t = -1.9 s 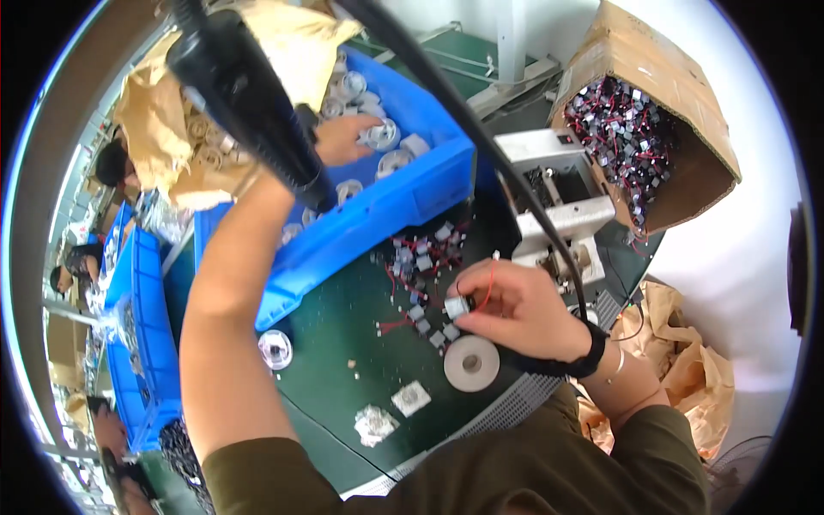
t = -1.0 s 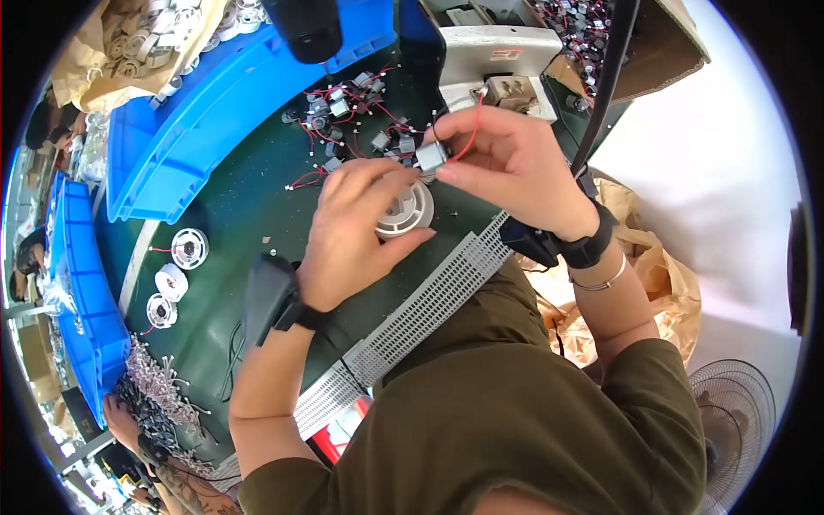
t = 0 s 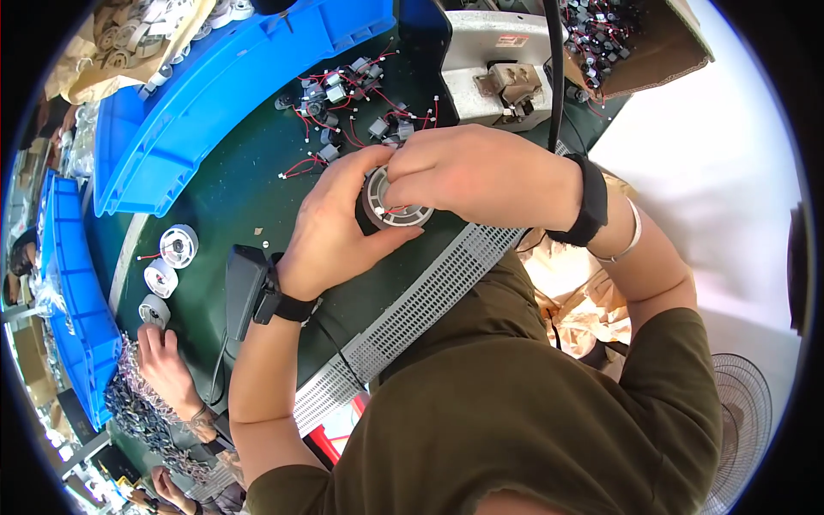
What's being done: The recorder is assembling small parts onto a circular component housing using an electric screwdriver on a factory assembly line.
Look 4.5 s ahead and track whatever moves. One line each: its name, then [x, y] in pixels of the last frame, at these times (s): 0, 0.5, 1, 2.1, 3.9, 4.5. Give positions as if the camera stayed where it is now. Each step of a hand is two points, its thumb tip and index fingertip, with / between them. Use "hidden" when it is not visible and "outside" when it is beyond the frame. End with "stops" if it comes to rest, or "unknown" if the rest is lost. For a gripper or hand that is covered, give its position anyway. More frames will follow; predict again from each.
black electric screwdriver: [273, 5] [273, 5] [586, 34] [612, 81] [508, 24] outside
white circular housing: [395, 198] [405, 193] [412, 191] [402, 191] [163, 251] [142, 284]
small gray motor with red wire: [407, 179] [404, 191] [399, 196] [394, 196] hidden hidden
left hand: [409, 228]/[390, 153] [414, 227]/[406, 189] [404, 225]/[402, 197] [400, 227]/[394, 197] [175, 249]/[154, 244] [294, 130]/[297, 142]

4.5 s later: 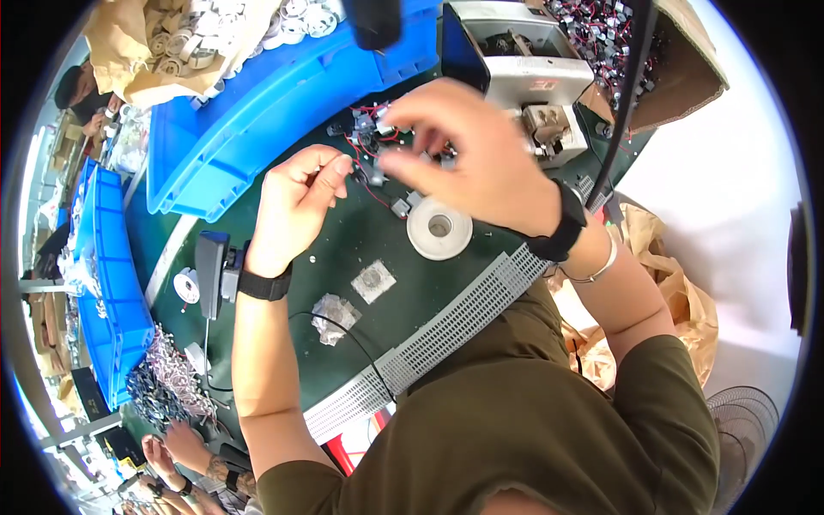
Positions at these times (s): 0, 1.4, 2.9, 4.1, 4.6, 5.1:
black electric screwdriver: [373, 19] [373, 19] [373, 19] outside [636, 40] [686, 167]
white circular housing: hidden [264, 136] [445, 228] [458, 220] stops
small gray motor with red wire: hidden [484, 184] [449, 223] hidden hidden hidden
left hand: [346, 162]/[348, 172] [274, 158]/[275, 115] [461, 252]/[430, 197] [463, 251]/[458, 223] stops
right hand: [407, 143]/[414, 91] [485, 208]/[485, 164] [452, 235]/[453, 214] outside [626, 47]/outside [650, 179]/[656, 108]

